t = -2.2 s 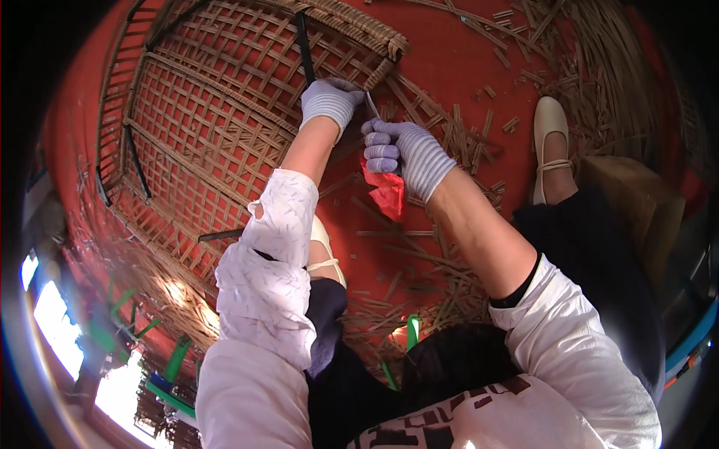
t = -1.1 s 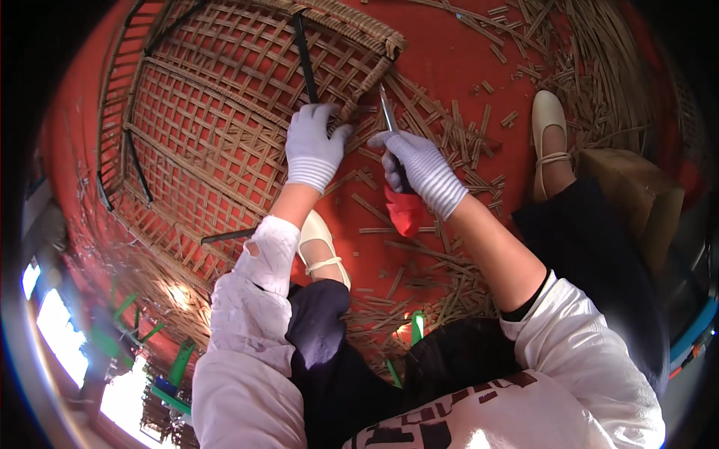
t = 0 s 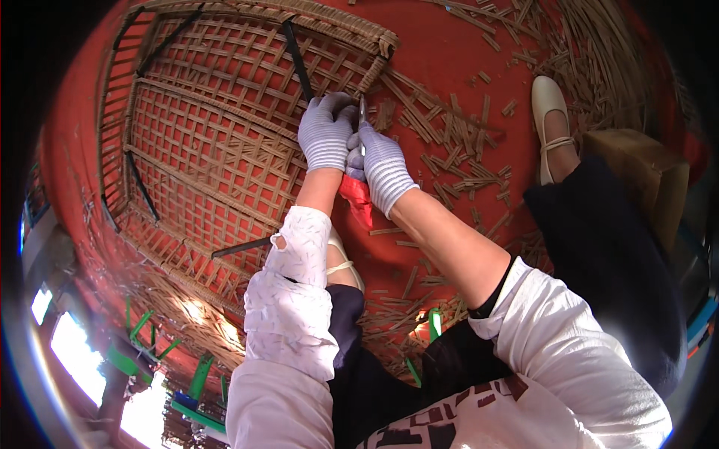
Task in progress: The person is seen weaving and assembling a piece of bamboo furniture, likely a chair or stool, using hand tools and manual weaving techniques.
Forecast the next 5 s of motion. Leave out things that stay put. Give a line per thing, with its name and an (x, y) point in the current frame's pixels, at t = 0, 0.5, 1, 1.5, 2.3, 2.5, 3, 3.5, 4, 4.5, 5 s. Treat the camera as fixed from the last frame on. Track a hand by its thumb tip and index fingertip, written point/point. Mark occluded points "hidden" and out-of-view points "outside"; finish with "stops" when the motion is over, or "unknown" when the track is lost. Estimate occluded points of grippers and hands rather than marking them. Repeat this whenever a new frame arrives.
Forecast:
woven wicker furniture frame: (222, 135) (221, 137) (221, 136) (219, 136) (218, 139) (219, 138) (217, 137) (217, 137) (217, 137) (224, 144) (256, 145)
metal scissors with red cloth: (362, 132) (362, 132) (364, 130) (361, 133) (364, 131) (365, 132) (363, 111) (362, 103) (372, 125) (430, 169) (424, 142)
left hand: (352, 111)/(348, 101) (351, 112)/(346, 103) (349, 116)/(346, 104) (352, 117)/(351, 101) (349, 118)/(344, 105) (349, 117)/(344, 104) (368, 109)/(359, 121) (369, 114)/(357, 113) (289, 168)/(285, 166) (277, 265)/(275, 246) (292, 276)/(294, 264)
right hand: (363, 121)/(350, 143) (359, 128)/(348, 144) (364, 128)/(353, 146) (358, 125)/(351, 143) (364, 123)/(352, 145) (364, 121)/(352, 144) (357, 124)/(347, 142) (355, 131)/(346, 132) (366, 116)/(360, 137) (419, 159)/(420, 178) (417, 142)/(406, 158)

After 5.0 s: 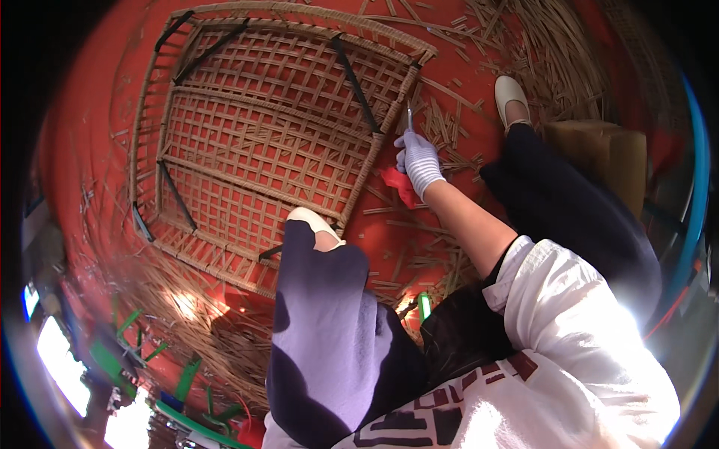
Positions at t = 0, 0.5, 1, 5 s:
woven wicker furniture frame: (265, 140) (276, 125) stops
metal scissors with red cloth: (410, 132) (399, 125) (392, 113) (391, 120)
left hand: (289, 262)/(291, 252) (348, 137)/(348, 149) (395, 109)/(405, 122) (398, 128)/(391, 132)
right hand: (405, 132)/(396, 145) (397, 121)/(385, 133) (391, 124)/(374, 131) unknown

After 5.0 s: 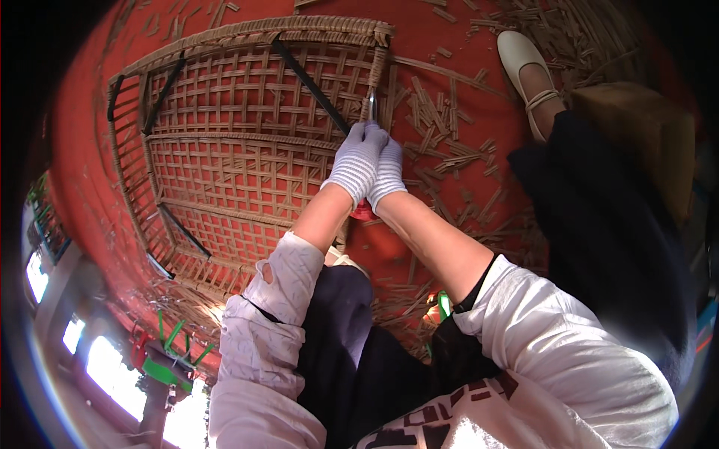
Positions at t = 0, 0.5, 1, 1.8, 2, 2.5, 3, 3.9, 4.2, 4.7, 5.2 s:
woven wicker furniture frame: (242, 157) (242, 157) (242, 157) (242, 157) (242, 157) (244, 158) (221, 149) (212, 233) (211, 245) (238, 187) (310, 91)
metal scissors with red cloth: (371, 118) (371, 115) (375, 121) (378, 114) (382, 115) (419, 123) (419, 125) (265, 116) (295, 142) (359, 121) (442, 104)
left hand: (379, 128)/(376, 130) (376, 133)/(375, 130) (387, 134)/(377, 131) (399, 129)/(383, 126) (399, 133)/(386, 129) (369, 153)/(351, 132) (316, 120)/(299, 103) (299, 243)/(296, 224) (305, 226)/(299, 217) (287, 202)/(294, 193) (275, 175)/(272, 158)

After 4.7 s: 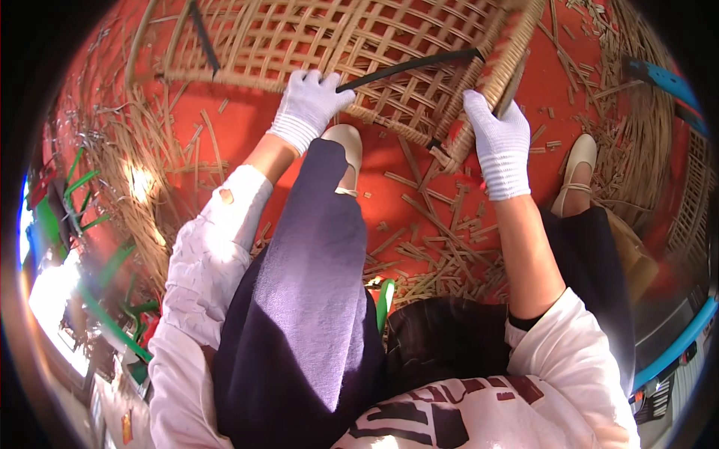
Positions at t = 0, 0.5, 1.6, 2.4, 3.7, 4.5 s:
woven wicker furniture frame: (348, 39) (467, 42) (471, 41) stops
metal scissors with red cloth: (506, 101) (548, 144) (430, 103) (423, 111) (422, 109) (417, 111)
left hand: (331, 100)/(344, 98) (341, 68)/(352, 53) (369, 98)/(372, 89) (352, 86)/(359, 62) (346, 100)/(366, 62) (350, 100)/(369, 63)
right hand: (467, 94)/(471, 100) (537, 142)/(536, 158) (430, 102)/(436, 98) (422, 109)/(412, 103) (422, 109)/(416, 101) (427, 117)/(411, 99)

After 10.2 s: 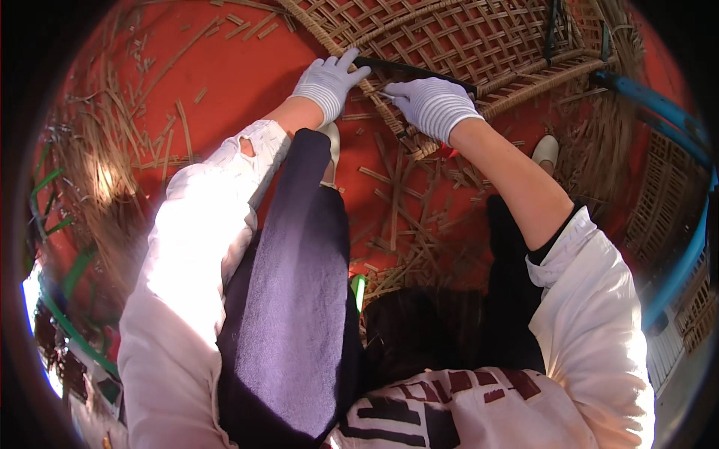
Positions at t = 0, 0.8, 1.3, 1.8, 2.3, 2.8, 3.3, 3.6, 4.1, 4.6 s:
woven wicker furniture frame: (454, 43) (451, 43) (460, 32) hidden (646, 442) outside outside (596, 433) (605, 424) (619, 408)
metal scissors with red cloth: (400, 100) (427, 177) (444, 179) (459, 181) stops
left hand: (333, 95)/(367, 67) (333, 92)/(366, 73) (360, 74)/(367, 71) unknown
right hand: (403, 103)/(396, 98) (430, 177)/(429, 167) (434, 152)/(427, 139) unknown

